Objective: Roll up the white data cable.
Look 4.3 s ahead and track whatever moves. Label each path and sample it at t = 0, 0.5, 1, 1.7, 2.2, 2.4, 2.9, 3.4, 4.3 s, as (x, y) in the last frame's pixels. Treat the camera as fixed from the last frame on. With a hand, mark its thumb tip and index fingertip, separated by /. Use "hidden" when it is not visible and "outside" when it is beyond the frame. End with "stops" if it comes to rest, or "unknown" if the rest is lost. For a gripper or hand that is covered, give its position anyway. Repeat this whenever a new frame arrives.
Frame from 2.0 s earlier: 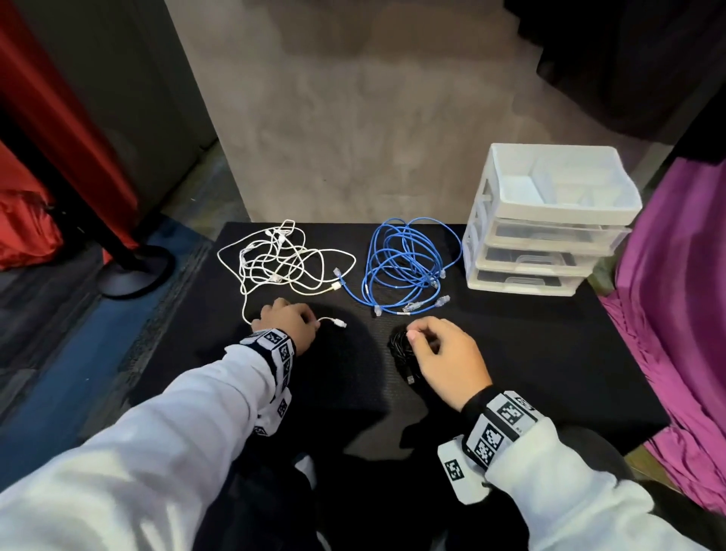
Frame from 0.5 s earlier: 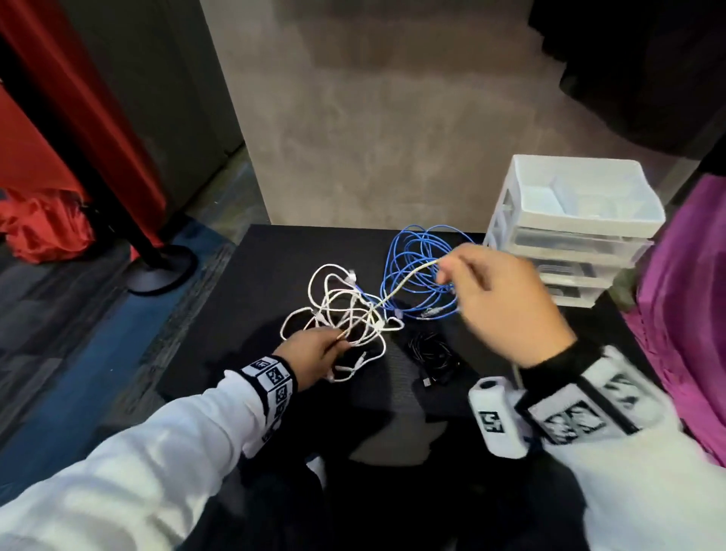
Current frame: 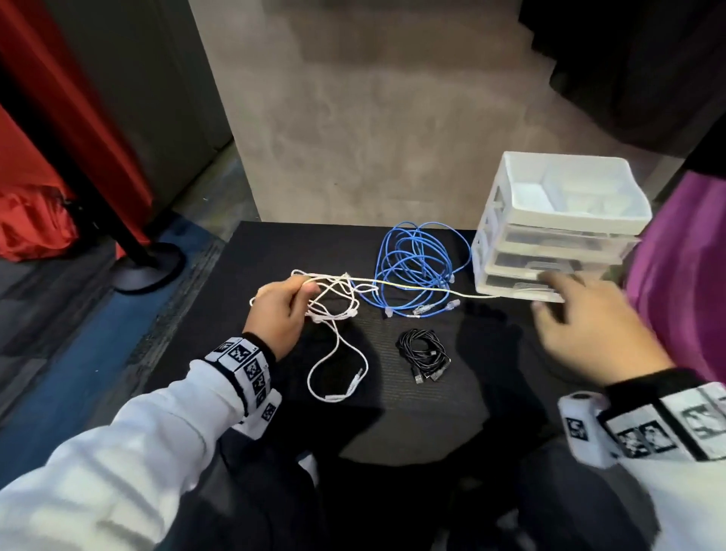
off-white USB data cable: (420, 289) (401, 272) (407, 350) (424, 376) (437, 366) (435, 366) (415, 376) (412, 379) (390, 355)
white data cable: (337, 358) (339, 331) stops
tangled white cable: (327, 295) (323, 313) stops
left hand: (312, 281)/(313, 298) (377, 280)/(389, 291) (363, 284)/(372, 297) (416, 362)/(451, 357) (404, 385)/(441, 361) (416, 373)/(445, 364) (403, 361)/(408, 366) (401, 343)/(410, 378) (342, 301)/(358, 319)
right hand: (532, 307)/(536, 289) (413, 273)/(410, 288) (421, 376)/(423, 383) (435, 334)/(440, 343) (429, 334)/(438, 343) (428, 333)/(435, 342) (413, 345)/(416, 351) (422, 350)/(420, 350) (414, 402)/(418, 412)

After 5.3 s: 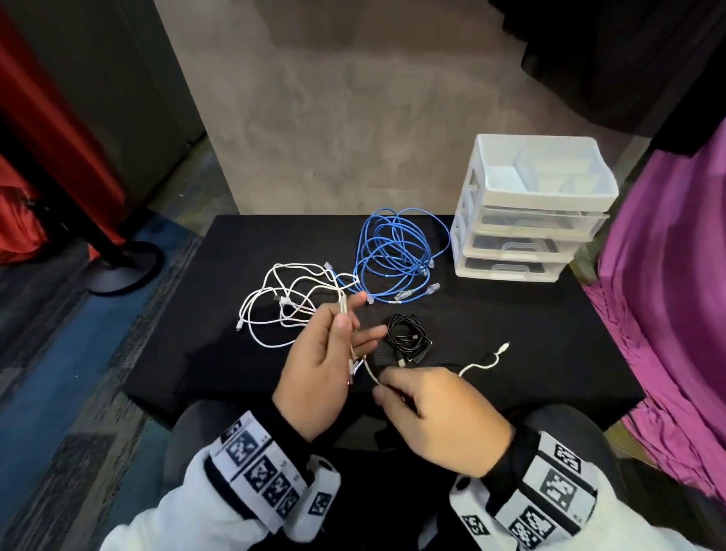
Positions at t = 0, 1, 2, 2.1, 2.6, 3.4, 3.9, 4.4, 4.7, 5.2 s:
off-white USB data cable: (354, 347) (352, 343) (389, 377) (391, 376) (405, 354) (381, 362) (367, 350) (383, 356) stops
left hand: (342, 317)/(361, 325) (326, 318)/(342, 334) (373, 350)/(380, 380) (372, 351)/(383, 383) (385, 350)/(398, 372) (367, 331)/(368, 347) (348, 314)/(356, 339) (368, 329)/(379, 345) (375, 337)/(381, 346) (374, 332)/(376, 345)
right hand: (377, 394)/(395, 403) (428, 375)/(425, 385) (393, 364)/(375, 333) (403, 375)/(376, 339) (407, 360)/(400, 356) (389, 367)/(394, 342) (410, 353)/(408, 357) (393, 358)/(385, 353) (405, 356)/(397, 347) (397, 354)/(400, 344)

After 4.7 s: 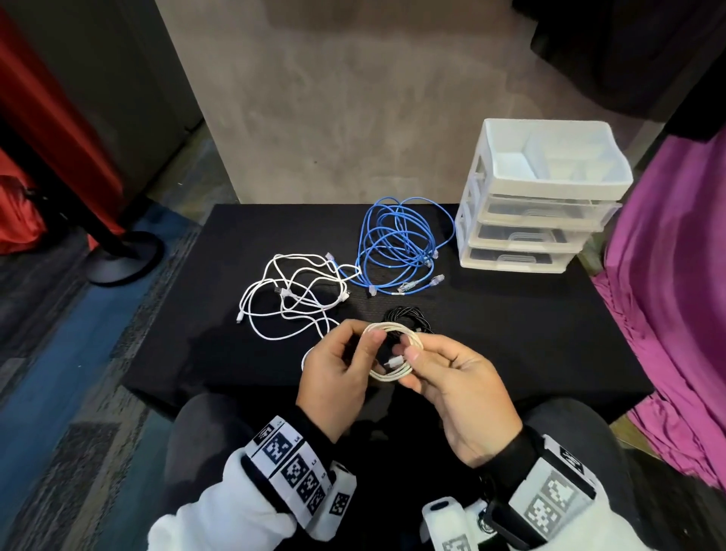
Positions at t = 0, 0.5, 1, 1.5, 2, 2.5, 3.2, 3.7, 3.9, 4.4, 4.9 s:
off-white USB data cable: (391, 351) (391, 349) (400, 363) (399, 369) (387, 355) (389, 351) (390, 378) (378, 364) (381, 360) (383, 372) (381, 366)
left hand: (378, 332)/(385, 340) (377, 326)/(379, 339) (400, 332)/(392, 351) (394, 326)/(380, 359) (384, 323)/(389, 344) (391, 333)/(389, 343) (375, 332)/(380, 365) (362, 324)/(366, 353) (361, 320)/(368, 350) (365, 331)/(373, 363) (365, 323)/(369, 357)
right hand: (409, 350)/(400, 341) (401, 349)/(404, 338) (385, 386)/(376, 378) (378, 414)/(384, 391) (393, 378)/(376, 352) (407, 349)/(396, 352) (405, 349)/(390, 344) (383, 417)/(394, 338) (387, 390)/(408, 345) (389, 402)/(396, 390) (403, 389)/(389, 384)

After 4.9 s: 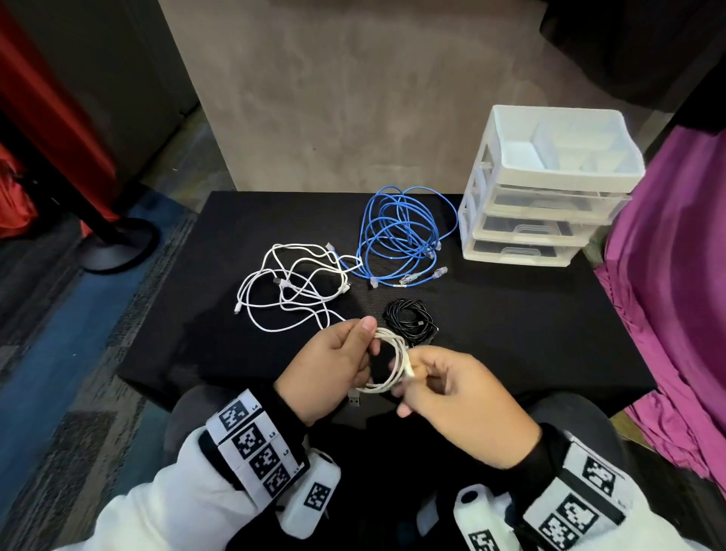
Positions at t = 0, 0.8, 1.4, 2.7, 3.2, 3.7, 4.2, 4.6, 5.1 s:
off-white USB data cable: (386, 361) (409, 350) (425, 368) (414, 368) (404, 351) (394, 365) (388, 360) (385, 357) (379, 356)
left hand: (369, 317)/(372, 352) (380, 321)/(397, 349) (405, 354)/(421, 366) (434, 400)/(425, 378) (395, 354)/(401, 364) (402, 381)/(390, 374) (401, 374)/(397, 362) (399, 377)/(401, 369) (396, 371)/(399, 367)
right hand: (408, 385)/(393, 380) (395, 361)/(411, 337) (439, 330)/(430, 358) (416, 335)/(421, 376) (425, 328)/(411, 345) (406, 350)/(394, 340) (411, 368)/(417, 354) (411, 357)/(415, 353) (410, 366)/(410, 362)

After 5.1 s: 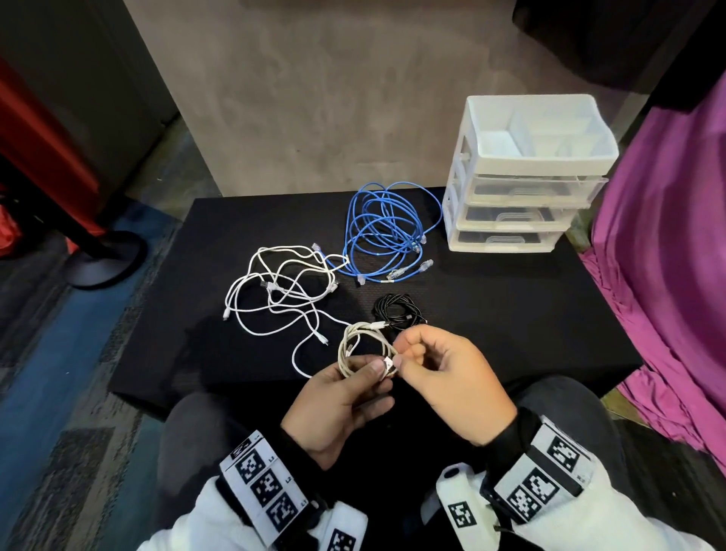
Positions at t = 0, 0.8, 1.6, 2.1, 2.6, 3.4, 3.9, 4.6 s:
off-white USB data cable: (366, 351) (350, 358) (374, 365) (392, 357) (377, 357) (378, 361) (385, 363) (344, 347)
left hand: (383, 365)/(387, 361) (386, 376)/(383, 371) (349, 345)/(376, 354) (388, 350)/(393, 371) (359, 336)/(377, 350) (374, 341)/(385, 338) (381, 344)/(387, 343) (325, 330)/(330, 327)
right hand: (397, 359)/(396, 355) (370, 379)/(370, 371) (386, 359)/(391, 360) (400, 344)/(401, 354) (393, 349)/(385, 348) (387, 350)/(385, 356) (394, 357)/(408, 360) (414, 314)/(422, 307)

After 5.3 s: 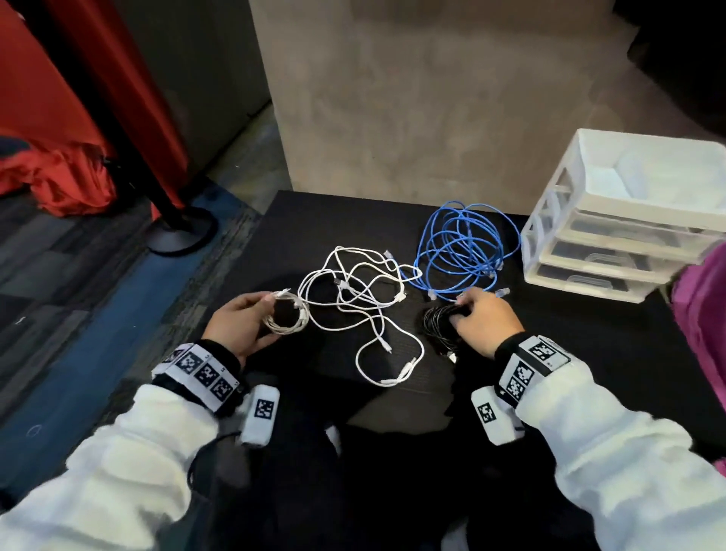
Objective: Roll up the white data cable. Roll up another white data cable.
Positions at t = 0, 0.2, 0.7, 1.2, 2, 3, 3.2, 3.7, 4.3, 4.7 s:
off-white USB data cable: (286, 312) (251, 322) (243, 325) (244, 311) hidden (270, 319) stops
coiled black cable: (444, 325) (382, 306) (267, 292) stops
white data cable: (378, 329) (378, 329) (378, 329) (378, 329) (393, 342) (464, 337) (506, 300) (464, 377) (482, 386) (469, 388)
left hand: (273, 297)/(276, 296) (240, 304)/(243, 306) (225, 313)/(225, 308) (236, 297)/(243, 296) (313, 230)/(333, 245) (453, 316)/(465, 322) (459, 319)/(466, 349) (460, 329)/(459, 354) (469, 363)/(482, 368) (444, 364)/(438, 366)
right hand: (452, 318)/(454, 310) (389, 298)/(392, 291) (266, 289)/(278, 280) (364, 271)/(362, 278) (537, 336)/(543, 349) (478, 333)/(470, 346) (524, 299)/(525, 316) (476, 383)/(490, 397) (484, 340)/(488, 349) (453, 344)/(465, 356)

